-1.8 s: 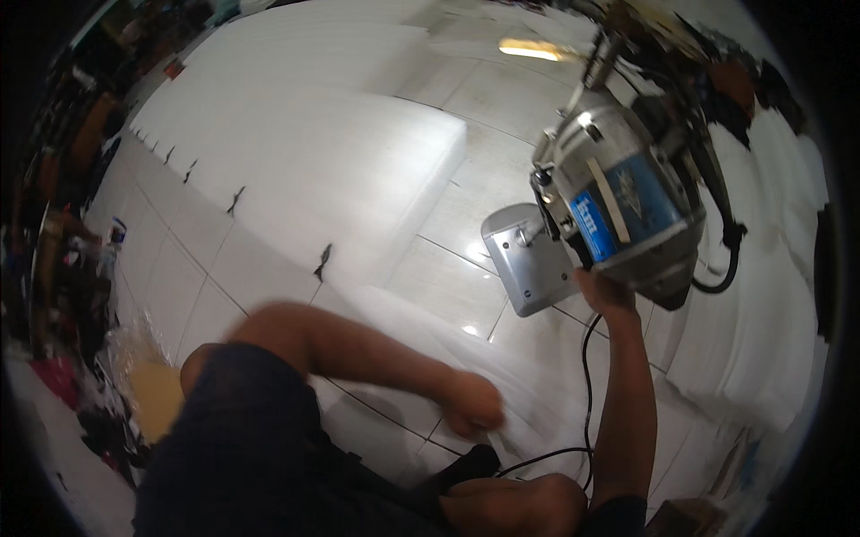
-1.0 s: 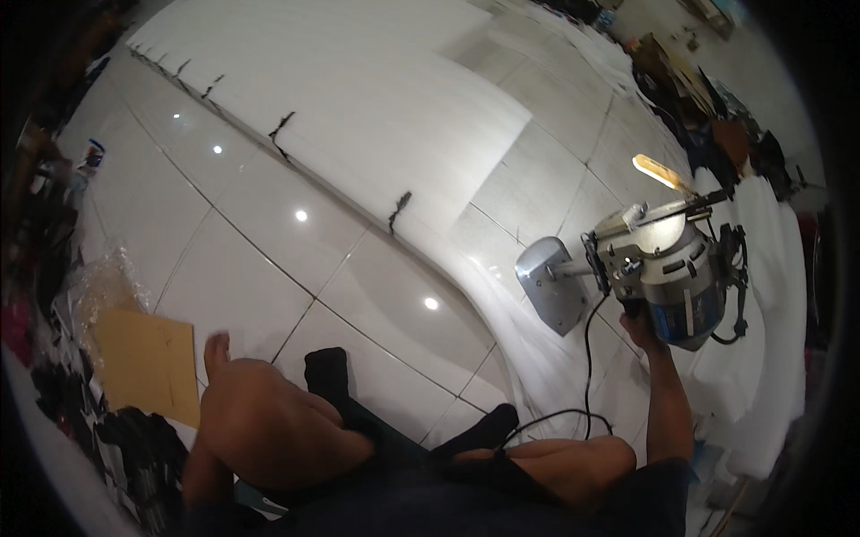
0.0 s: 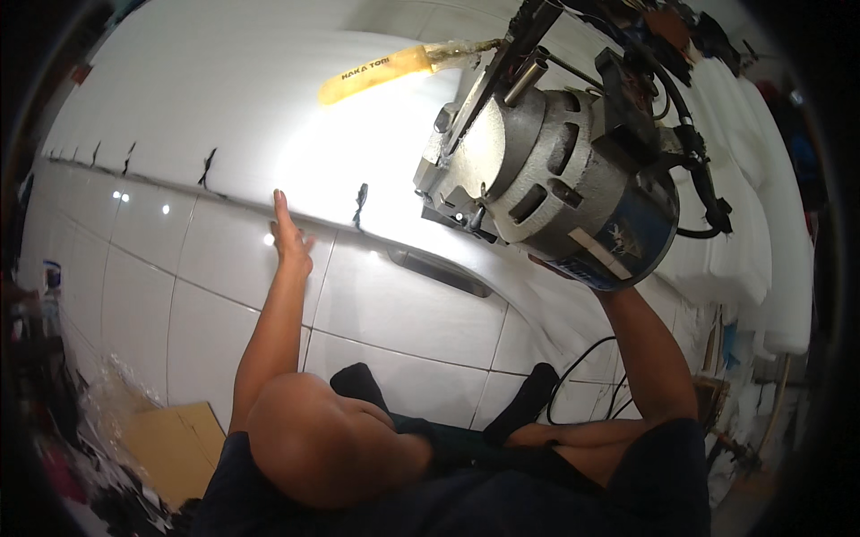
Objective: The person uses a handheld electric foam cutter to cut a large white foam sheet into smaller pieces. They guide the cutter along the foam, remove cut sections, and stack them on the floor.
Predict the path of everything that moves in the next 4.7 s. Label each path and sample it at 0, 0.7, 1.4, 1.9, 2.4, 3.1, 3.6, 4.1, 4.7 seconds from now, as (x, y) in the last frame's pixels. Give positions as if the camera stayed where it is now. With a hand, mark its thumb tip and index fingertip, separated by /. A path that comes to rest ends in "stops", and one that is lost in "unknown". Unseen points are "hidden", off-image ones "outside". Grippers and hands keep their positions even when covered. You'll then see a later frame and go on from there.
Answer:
electric foam cutter with blue label: (551, 175) (564, 183) (606, 128) (533, 86) (425, 116) (364, 130) (452, 158) (556, 184) (543, 177)
left hand: (276, 190)/(270, 205) (332, 197)/(320, 157) (328, 195)/(321, 157) (327, 198)/(321, 159) (318, 196)/(311, 163) (281, 217)/(275, 181) (323, 196)/(318, 162) unknown
right hand: (544, 237)/(549, 212) (534, 240)/(531, 232) (563, 210)/(556, 199) (489, 127)/(480, 114) (424, 125)/(416, 108) (391, 131)/(386, 109) (460, 191)/(457, 166) (521, 249)/(518, 221) (496, 256)/(492, 224)

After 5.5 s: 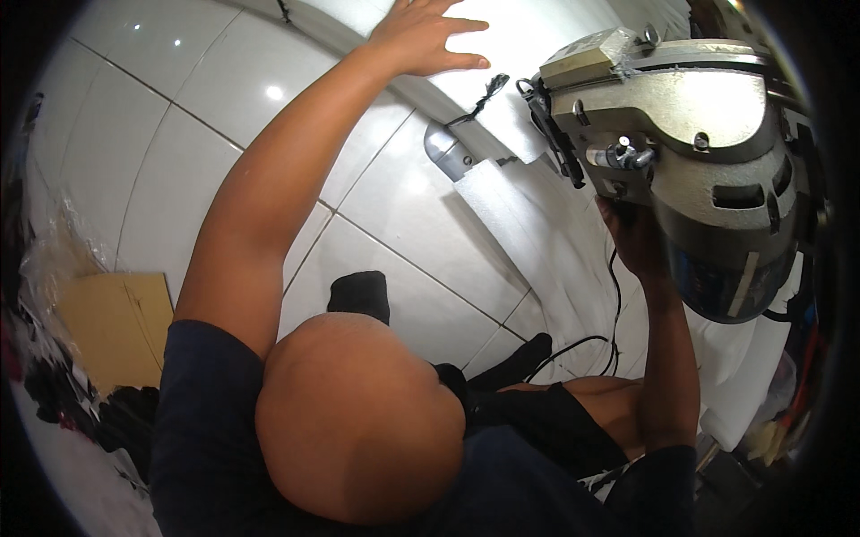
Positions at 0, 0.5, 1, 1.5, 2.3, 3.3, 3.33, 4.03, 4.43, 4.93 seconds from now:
electric foam cutter with blue label: (685, 168) (684, 126) (690, 120) (692, 83) outside outside outside outside outside outside
bunch of white foam offcut strips: (537, 248) (537, 248) (537, 248) (537, 248) (537, 248) (537, 248) (537, 248) (537, 248) (582, 287) (589, 273)
black clip: (484, 101) (484, 101) (484, 101) (484, 101) (484, 101) (322, 80) (320, 80) (214, 278) stops
left hand: (470, 62)/(476, 24) (475, 49)/(485, 21) outside outside outside (321, 97)/(302, 92) (317, 110)/(301, 105) (326, 283)/(306, 233) (522, 267)/(570, 226) (543, 261)/(578, 199)
right hand: (601, 202)/(611, 177) (585, 180)/(596, 160) (577, 168)/(594, 136) (571, 144)/(591, 113) (507, 54)/(529, 31) (453, 21)/outside (446, 18)/outside (467, 24)/outside (445, 27)/(438, 28) (555, 358)/(570, 328)

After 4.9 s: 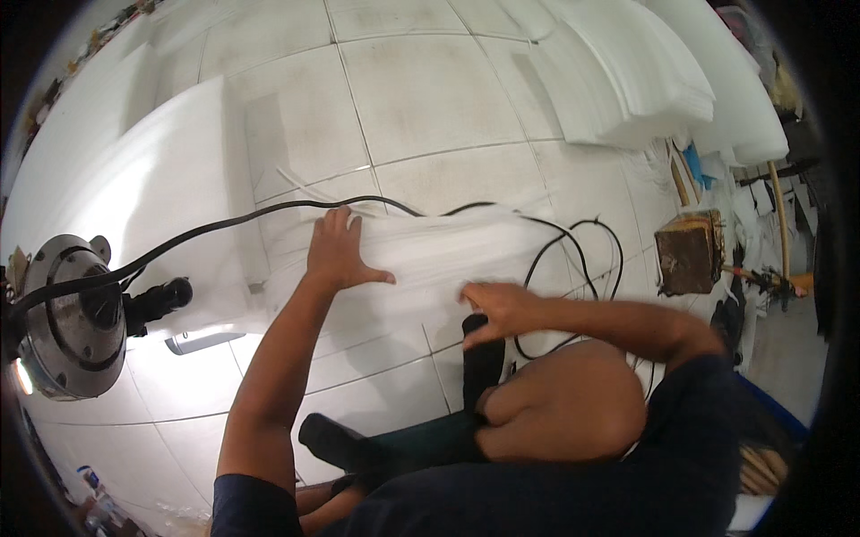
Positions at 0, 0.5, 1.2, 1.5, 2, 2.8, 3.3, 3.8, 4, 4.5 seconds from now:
electric foam cutter with blue label: (74, 320) (74, 320) (74, 320) (74, 320) (74, 320) (74, 320) (108, 280) (293, 201) (387, 150) (430, 28)
bunch of white foam offcut strips: (417, 255) (461, 283) (653, 239) (710, 269) (664, 304) hidden hidden hidden hidden hidden
thin white foam strip: hidden hidden (515, 215) (515, 215) (533, 289) hidden hidden hidden hidden hidden
left hand: (388, 285)/(357, 209) (448, 344)/(433, 280) (566, 326)/(566, 258) (463, 295)/(442, 259) (499, 314)/(504, 294) (298, 412)/(293, 408) (275, 421)/(271, 417) (282, 462)/(275, 466) (264, 463)/(260, 466) (178, 375)/(174, 375)
right hand: (470, 346)/(463, 304) (433, 279)/(433, 287) (619, 262)/(617, 258) (696, 334)/(723, 304) (521, 303)/(519, 295) (257, 307)/(210, 264) (202, 288)/(191, 265) (404, 211)/(376, 192) (454, 193)/(439, 170) (433, 112)/(446, 91)

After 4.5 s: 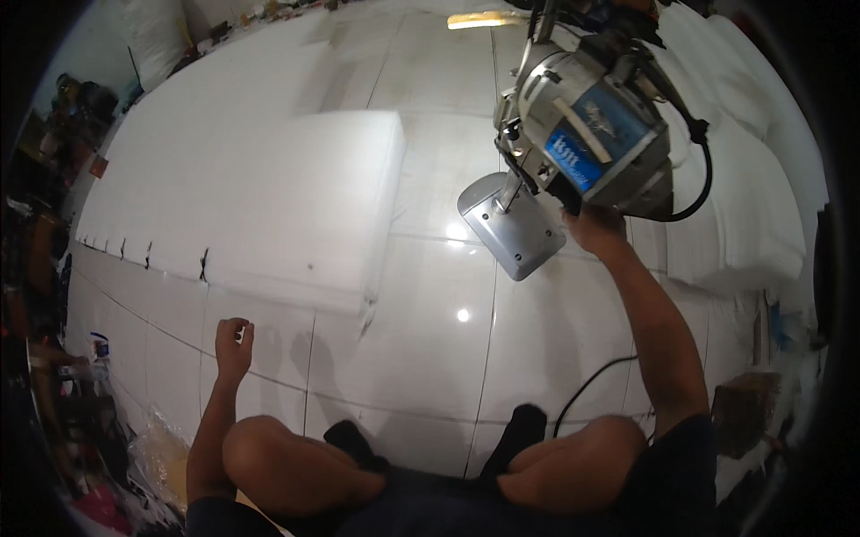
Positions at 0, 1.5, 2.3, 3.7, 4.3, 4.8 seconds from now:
electric foam cutter with blue label: (578, 134) (466, 57) (443, 42) (359, 25) (333, 46) (335, 39)
left hand: (250, 326)/(246, 324) (279, 205)/(251, 211) (282, 214)/(253, 213) (319, 204)/(289, 199) (318, 243)/(301, 288) (326, 235)/(302, 280)
right hand: (564, 211)/(582, 194) (481, 124)/(493, 101) (454, 99)/(459, 75) (387, 47)/(372, 38) (364, 55)/(349, 53) (363, 54)/(353, 53)

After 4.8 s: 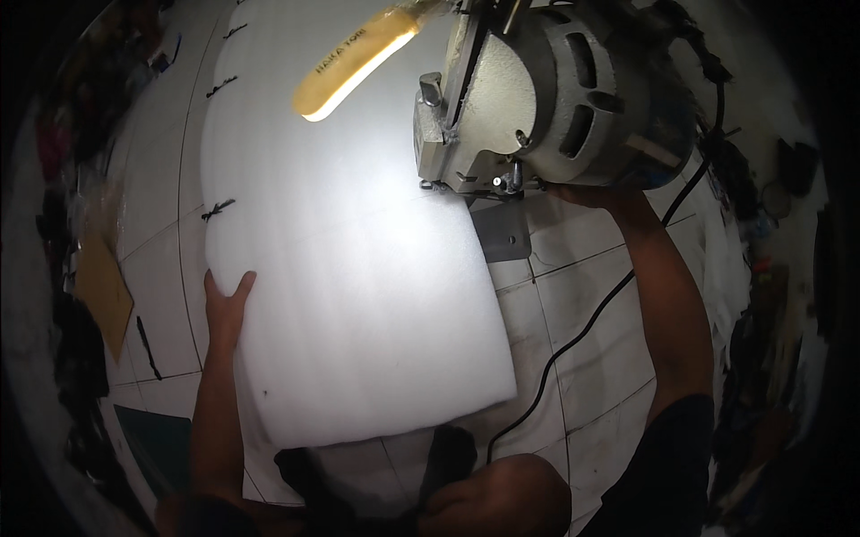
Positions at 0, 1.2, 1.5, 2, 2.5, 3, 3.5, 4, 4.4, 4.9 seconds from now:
electric foam cutter with blue label: (551, 107) (552, 96) (551, 84) (543, 89) (548, 84) (550, 83) (521, 60) (503, 50) (497, 66) (494, 64)
rectangular block of white foam layers: (370, 329) (370, 329) (370, 329) (370, 329) (370, 329) (370, 329) (370, 329) (370, 329) (431, 356) (422, 366)
left hand: (255, 273)/(213, 268) (271, 266)/(224, 261) (281, 265)/(230, 257) (297, 265)/(240, 256) (319, 261)/(253, 253) (336, 265)/(269, 256) (322, 257)/(259, 236) (392, 485)/(383, 481) (423, 442)/(431, 417) (438, 447)/(433, 422)
right hand: (555, 163)/(544, 148) (556, 169)/(555, 164) (550, 172)/(550, 148) (543, 173)/(550, 162) (555, 166)/(551, 166) (556, 180)/(552, 181) (534, 170)/(541, 155) (521, 165)/(519, 130) (527, 172)/(522, 147) (520, 164)/(509, 136)

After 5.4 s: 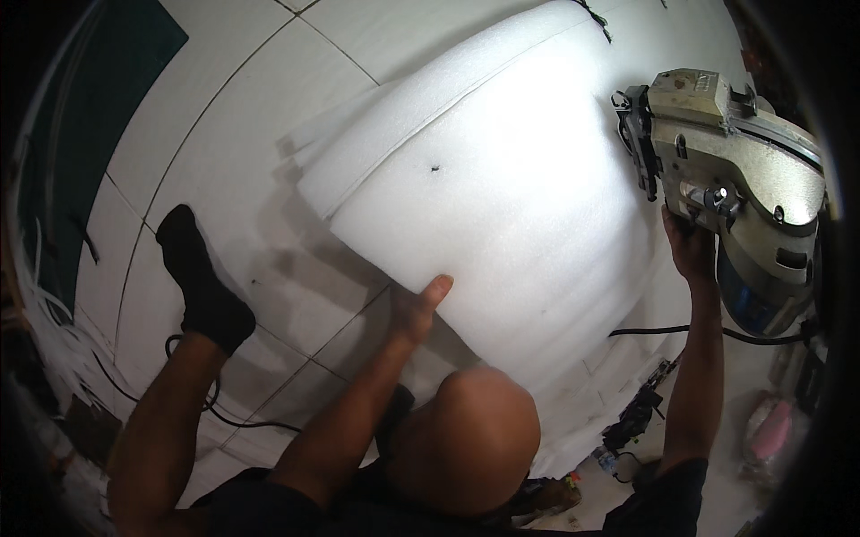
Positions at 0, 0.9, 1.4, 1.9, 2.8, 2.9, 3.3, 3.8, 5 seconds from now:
electric foam cutter with blue label: (732, 181) (722, 187) (700, 161) (701, 168) (718, 206) stops
rectangular block of white foam layers: (504, 215) (536, 243) (519, 239) (520, 260) (559, 316) (554, 321) (540, 320) (611, 440) hidden
left hand: (449, 283)/(439, 260) (467, 297)/(454, 281) (453, 290)/(442, 274) (436, 309)/(427, 290) (426, 295)/(430, 268) (429, 293)/(429, 263) (400, 262)/(415, 245) (450, 384)/(456, 363) (321, 131)/(294, 93)
right hand: (665, 213)/(677, 192) (648, 207)/(661, 188) (619, 183)/(632, 176) (633, 193)/(642, 187) (532, 363)/(520, 349) (536, 359)/(524, 341) (545, 371)/(541, 329) (570, 497)/(602, 465) outside/(379, 533)

